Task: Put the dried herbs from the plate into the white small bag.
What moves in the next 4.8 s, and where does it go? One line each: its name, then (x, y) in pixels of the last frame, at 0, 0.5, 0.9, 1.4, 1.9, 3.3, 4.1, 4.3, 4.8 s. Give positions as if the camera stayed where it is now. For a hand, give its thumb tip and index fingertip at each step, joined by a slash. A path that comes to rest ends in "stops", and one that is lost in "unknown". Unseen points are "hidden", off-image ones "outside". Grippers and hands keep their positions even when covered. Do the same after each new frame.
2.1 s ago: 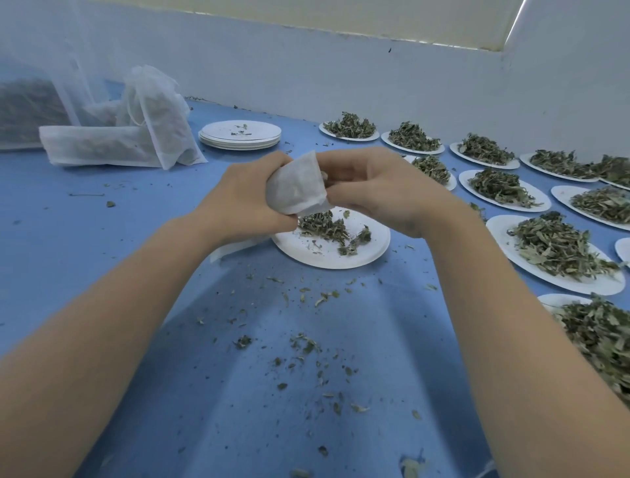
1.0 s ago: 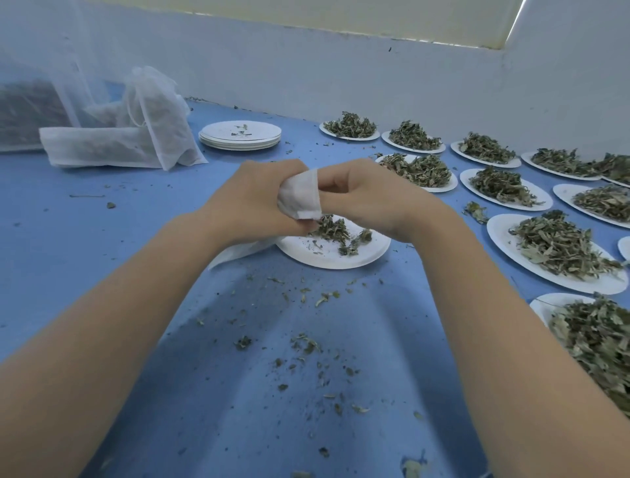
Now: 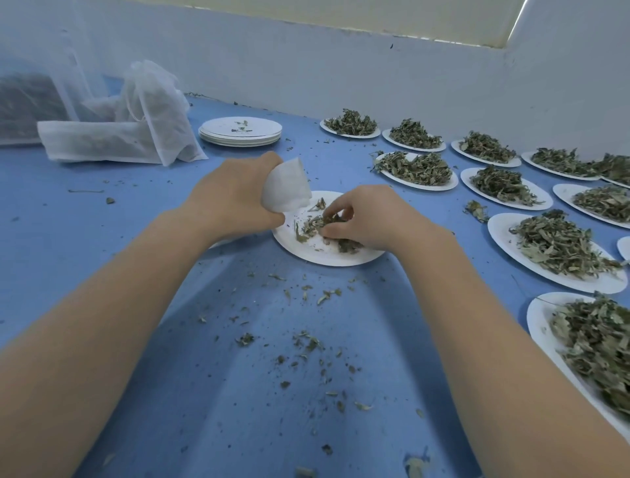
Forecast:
small white drawstring bag: (283, 188) (289, 197) (295, 183) (296, 186) (293, 187) (272, 181) (274, 181) stops
bunch of dried herbs: (328, 229) (334, 235) (334, 235) (334, 235) (334, 235) (336, 241) (344, 241) (342, 241) (336, 234)
left hand: (278, 212)/(281, 174) (281, 219)/(287, 180) (312, 209)/(297, 184) (320, 211)/(307, 179) (313, 208)/(308, 178) (289, 203)/(270, 172) (289, 205)/(271, 173) (289, 205)/(272, 169) (288, 206)/(277, 168)
right hand: (318, 227)/(319, 211) (332, 182)/(324, 179) (320, 195)/(284, 181) (309, 189)/(301, 175) (285, 188)/(279, 202) (359, 214)/(312, 231) (368, 218)/(333, 224) (365, 221)/(338, 224) (308, 240)/(316, 224)

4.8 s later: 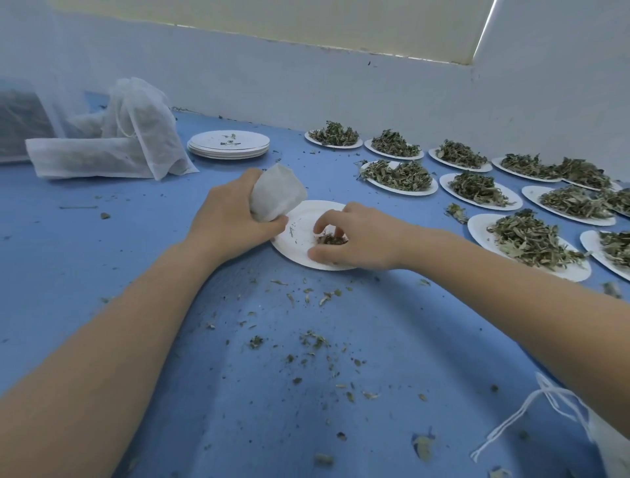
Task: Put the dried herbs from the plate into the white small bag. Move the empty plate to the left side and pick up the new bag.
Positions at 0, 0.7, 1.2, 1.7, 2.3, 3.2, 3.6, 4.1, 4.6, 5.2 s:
small white drawstring bag: (273, 194) (278, 227) (259, 188) (266, 200) (256, 203) (168, 116) (176, 121) (180, 132) stops
white paper plate: (321, 235) (321, 235) (321, 235) (321, 235) (321, 234) (239, 127) (225, 134) (233, 138) stops
white paper plate: (399, 180) (399, 180) (399, 180) (399, 180) (399, 180) (399, 180) (399, 180) (399, 180) (423, 148) (418, 157)
bunch of dried herbs: (332, 239) (343, 200) (282, 181) hidden hidden hidden hidden hidden hidden hidden
left hand: (285, 215)/(272, 179) (278, 235)/(267, 202) (290, 205)/(274, 185) (294, 213)/(274, 191) (275, 230)/(249, 196) (190, 136)/(142, 101) (197, 140)/(139, 96) (304, 148)/(295, 110) (367, 178)/(357, 167) (372, 177)/(372, 144)
right hand: (305, 246)/(311, 231) (321, 208)/(312, 207) (272, 172)/(251, 179) (280, 198)/(253, 198) (298, 269)/(345, 210) (215, 136)/(264, 121) (203, 150)/(237, 124) (299, 170)/(317, 134) (380, 192)/(426, 175) (377, 187)/(429, 176)

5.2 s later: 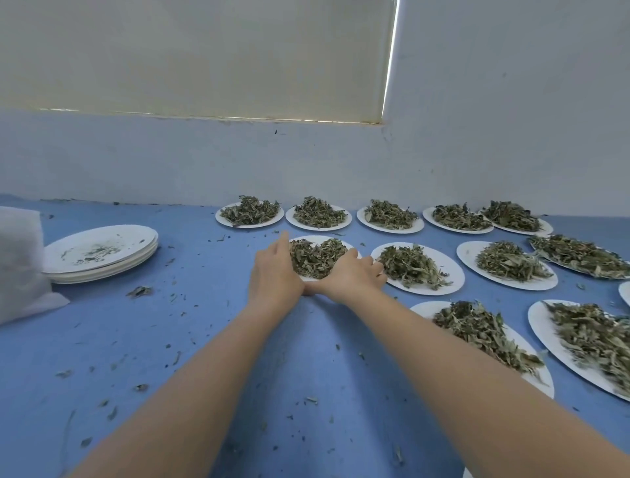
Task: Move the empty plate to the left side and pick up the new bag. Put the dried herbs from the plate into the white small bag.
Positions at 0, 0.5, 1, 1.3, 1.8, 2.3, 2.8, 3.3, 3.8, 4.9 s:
white paper plate: (320, 260) (306, 262) (284, 428) outside outside stops
small white drawstring bag: hidden hidden outside outside outside outside outside outside (359, 458) (255, 434)
bunch of dried herbs: (318, 257) (305, 259) (281, 436) outside outside stops
left hand: (284, 270)/(280, 229) (255, 274)/(255, 251) (186, 476)/(176, 390) outside/(168, 452) unknown
right hand: (290, 284)/(353, 254) (274, 299)/(350, 253) outside/(363, 396) outside/(367, 427) unknown

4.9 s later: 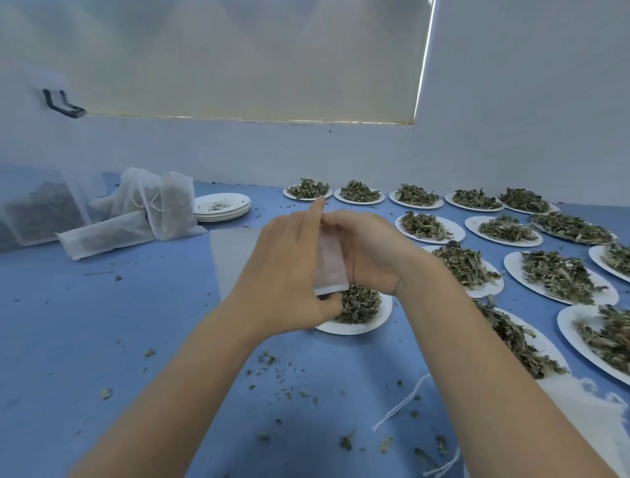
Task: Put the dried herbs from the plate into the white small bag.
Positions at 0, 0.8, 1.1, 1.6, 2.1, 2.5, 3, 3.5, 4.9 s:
small white drawstring bag: (327, 261) (306, 266) (306, 265) (312, 265) (314, 261) (317, 260) (303, 258) (279, 257) (306, 260)
bunch of dried herbs: (356, 304) (341, 299) (341, 299) (341, 299) (341, 299) (341, 299) (341, 299) (324, 296) (346, 300)
left hand: (335, 290)/(321, 205) (302, 276)/(303, 242) (303, 276)/(304, 240) (317, 275)/(313, 246) (327, 275)/(318, 240) (329, 270)/(320, 243) (306, 279)/(310, 241) (276, 279)/(282, 251) (320, 277)/(318, 248)
right hand: (316, 218)/(289, 228) (335, 281)/(343, 274) (343, 256)/(339, 251) (319, 264)/(328, 239) (323, 266)/(312, 232) (323, 255)/(324, 240) (321, 258)/(320, 233) (300, 300)/(298, 275) (319, 259)/(315, 251)

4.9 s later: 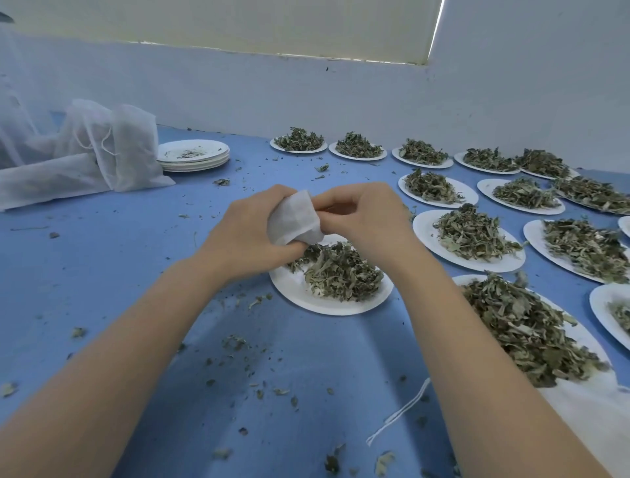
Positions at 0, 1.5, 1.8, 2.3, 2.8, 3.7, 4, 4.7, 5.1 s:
left hand: (307, 242)/(306, 204) (283, 237)/(286, 198) (281, 242)/(287, 203) (318, 240)/(307, 201) (317, 240)/(309, 205) (318, 236)/(312, 197) (322, 244)/(320, 199) (293, 243)/(296, 200) (294, 250)/(296, 210)
right hand: (307, 218)/(301, 207) (309, 276)/(315, 253) (330, 229)/(330, 224) (327, 219)/(331, 227) (305, 222)/(300, 224) (314, 219)/(306, 209) (307, 237)/(287, 226) (327, 282)/(338, 259) (336, 241)/(334, 236)

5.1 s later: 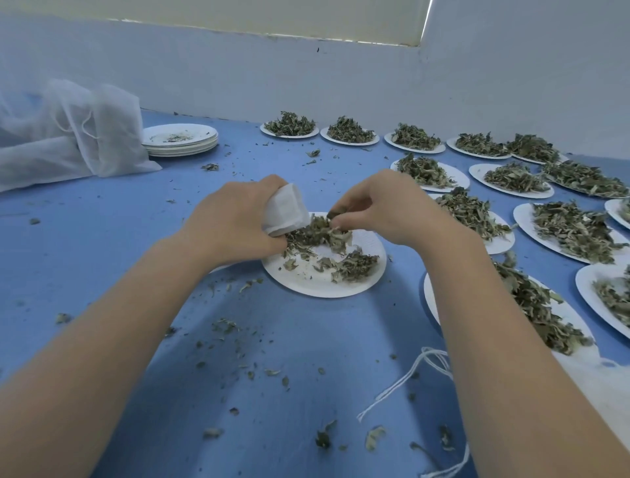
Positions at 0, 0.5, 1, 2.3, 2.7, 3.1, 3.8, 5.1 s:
small white drawstring bag: (285, 211) (292, 215) (283, 194) (300, 210) (285, 205) (276, 208) (290, 216) (291, 208)
bunch of dried herbs: (330, 246) (331, 252) (331, 252) (331, 252) (331, 252) (323, 250) (312, 247) (312, 247)
left hand: (285, 233)/(287, 193) (295, 235)/(289, 200) (305, 213)/(295, 185) (306, 239)/(305, 205) (285, 233)/(290, 187) (270, 234)/(276, 193) (285, 245)/(285, 208) (296, 234)/(292, 206)
right hand: (327, 223)/(325, 219) (310, 205)/(302, 201) (310, 199)/(285, 184) (312, 215)/(300, 219) (313, 206)/(296, 194) (328, 282)/(338, 254) (308, 210)/(301, 208) (301, 206)/(281, 199)

